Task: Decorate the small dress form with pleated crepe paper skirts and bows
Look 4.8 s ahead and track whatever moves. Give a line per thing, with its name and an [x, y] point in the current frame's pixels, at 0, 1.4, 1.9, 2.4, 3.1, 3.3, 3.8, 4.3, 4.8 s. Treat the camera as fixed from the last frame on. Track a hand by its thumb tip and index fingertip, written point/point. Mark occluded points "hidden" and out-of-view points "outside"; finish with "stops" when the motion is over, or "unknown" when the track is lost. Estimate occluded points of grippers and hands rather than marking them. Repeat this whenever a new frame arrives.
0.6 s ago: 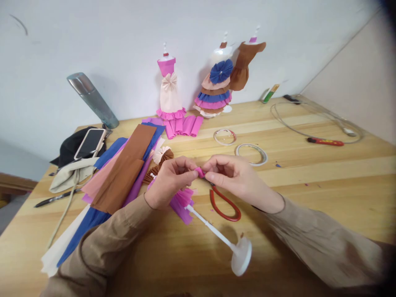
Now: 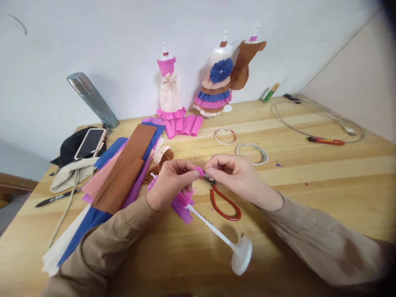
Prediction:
red and yellow handled scissors: [222, 193] [222, 193] [213, 190] [213, 175] [213, 178] [212, 185] [210, 183] stops
narrow pink crepe paper strip: [200, 172] [193, 163] [190, 160] [185, 156] [187, 159] stops
left hand: [205, 172]/[197, 177] [196, 164]/[189, 172] [192, 160]/[187, 168] [187, 157]/[183, 164] [189, 160]/[185, 168] [191, 163]/[187, 170] stops
right hand: [204, 170]/[208, 176] [232, 172]/[234, 174] [218, 186]/[213, 179] [214, 176]/[209, 170] [210, 185]/[199, 174] [200, 194]/[199, 177] [198, 192]/[200, 180] [199, 191]/[204, 182] [199, 192]/[202, 182]

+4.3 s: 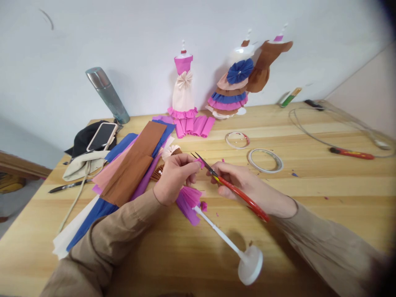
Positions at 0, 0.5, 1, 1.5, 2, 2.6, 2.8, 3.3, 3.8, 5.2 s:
red and yellow handled scissors: [228, 184] [227, 183] [227, 183] [226, 184] [226, 184] [221, 185] [228, 189] [234, 194] stops
narrow pink crepe paper strip: [200, 163] [200, 163] [200, 163] [199, 163] [199, 164] [202, 162] [204, 163] [211, 170] [217, 173] [210, 180]
left hand: [204, 163]/[197, 172] [202, 164]/[197, 172] [201, 163]/[196, 169] [200, 163]/[195, 169] [200, 164]/[195, 170] [204, 162]/[200, 171] [208, 164]/[204, 173] [214, 171]/[209, 179] [221, 174]/[217, 184] [218, 190]/[210, 194]
right hand: [211, 193]/[215, 185] [211, 194]/[213, 185] [209, 191]/[211, 184] [209, 191]/[216, 186] [211, 192]/[218, 187] [220, 186]/[205, 168] [225, 184]/[211, 169] [220, 173]/[215, 164] [216, 174]/[210, 170] [214, 176]/[219, 179]

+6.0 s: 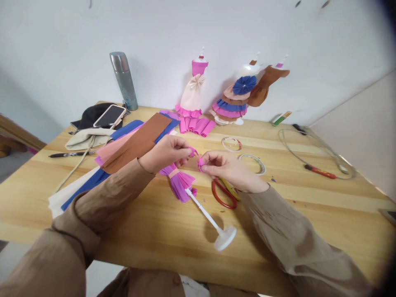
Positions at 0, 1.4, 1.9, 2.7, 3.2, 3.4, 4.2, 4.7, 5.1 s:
narrow pink crepe paper strip: [199, 160] [202, 148] [206, 142] [182, 132] [160, 144] [165, 147] stops
narrow pink crepe paper strip: [194, 191] [194, 191] [194, 191] [194, 191] [194, 191] [194, 191] [202, 174] [201, 157] [203, 154]
left hand: [193, 153]/[192, 159] [196, 148]/[193, 155] [186, 148]/[183, 153] [172, 119]/[173, 128] [160, 114]/[161, 122] [164, 123]/[162, 131] [190, 152]/[183, 163] [205, 158]/[200, 163] [203, 153]/[198, 158]
right hand: [198, 170]/[201, 168] [212, 153]/[217, 158] [228, 139]/[231, 144] [180, 127]/[185, 129] [161, 141]/[159, 140] [178, 140]/[176, 142] [199, 173]/[202, 175] [204, 153]/[207, 158] [201, 152]/[205, 156]

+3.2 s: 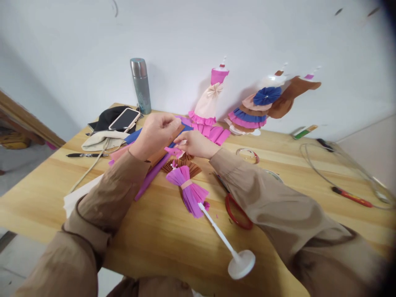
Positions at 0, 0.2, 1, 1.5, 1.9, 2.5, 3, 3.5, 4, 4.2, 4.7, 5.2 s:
narrow pink crepe paper strip: [206, 205] [206, 205] [219, 189] [220, 171] [222, 167] [222, 161] [219, 162] [224, 163] [223, 154] [223, 152] [236, 175] [237, 168]
left hand: [180, 124]/[180, 132] [182, 132]/[180, 142] [209, 166]/[201, 177] [225, 174]/[218, 178] [223, 168]/[215, 172] [213, 157]/[207, 161] [214, 152]/[207, 157] [220, 170]/[216, 170] [206, 162]/[204, 161] [203, 162]/[199, 164] [239, 184]/[237, 179] [240, 187]/[234, 192]
right hand: [175, 148]/[174, 147] [193, 150]/[191, 151] [216, 189]/[219, 191] [224, 169]/[226, 173] [221, 167]/[224, 171] [230, 159]/[231, 159] [228, 163]/[227, 164] [232, 160]/[234, 165] [251, 149]/[254, 155] [258, 147]/[259, 152] [242, 169]/[235, 173] [240, 159]/[238, 163]

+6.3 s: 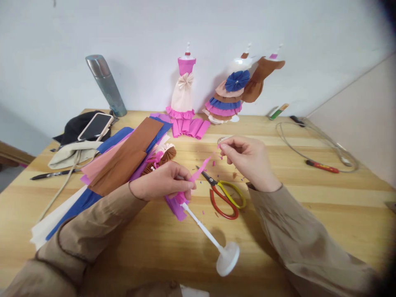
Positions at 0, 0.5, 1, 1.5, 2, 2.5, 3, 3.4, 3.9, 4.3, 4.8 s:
narrow pink crepe paper strip: [199, 171] [182, 161] [193, 173] [197, 178] [211, 183] [210, 201] [211, 206] [212, 203] [211, 205] [210, 203] [211, 200]
left hand: [202, 188]/[191, 197] [177, 159]/[178, 165] [188, 166]/[193, 168] [176, 162]/[183, 160] [196, 155]/[194, 165] [212, 192]/[205, 191] [216, 210]/[206, 199] [217, 206]/[205, 199] [221, 208]/[207, 204] [219, 209]/[210, 209] [218, 206]/[207, 209]
right hand: [220, 146]/[220, 152] [213, 160]/[209, 156] [193, 182]/[191, 180] [199, 188]/[201, 189] [211, 192]/[214, 190] [210, 204]/[219, 204] [211, 207]/[223, 205] [212, 202]/[222, 201] [215, 197]/[216, 189] [214, 191]/[214, 187] [214, 193]/[214, 187]

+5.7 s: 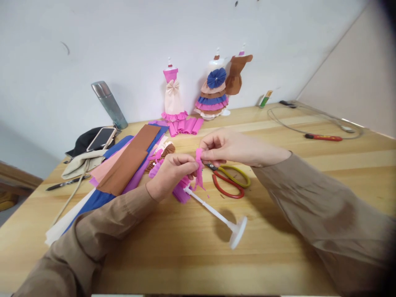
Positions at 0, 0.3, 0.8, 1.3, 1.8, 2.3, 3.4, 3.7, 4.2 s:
red and yellow handled scissors: [225, 176] [225, 176] [225, 176] [225, 176] [225, 176] [225, 176] [220, 176] [215, 170] [214, 156]
narrow pink crepe paper strip: [199, 166] [197, 166] [196, 166] [199, 168] [202, 168] [203, 167] [187, 153] [186, 154] [184, 153]
left hand: [199, 166]/[197, 176] [198, 164]/[197, 175] [196, 162]/[196, 172] [200, 166]/[199, 178] [207, 166]/[204, 179] [210, 172]/[204, 180] [188, 147]/[183, 152] [187, 147]/[184, 153] [183, 146]/[181, 152]
right hand: [199, 160]/[207, 165] [202, 156]/[210, 159] [207, 138]/[222, 147] [193, 153]/[204, 163] [197, 149]/[208, 156] [198, 143]/[208, 151] [226, 178]/[212, 171] [215, 166]/[208, 162] [213, 156]/[208, 150]

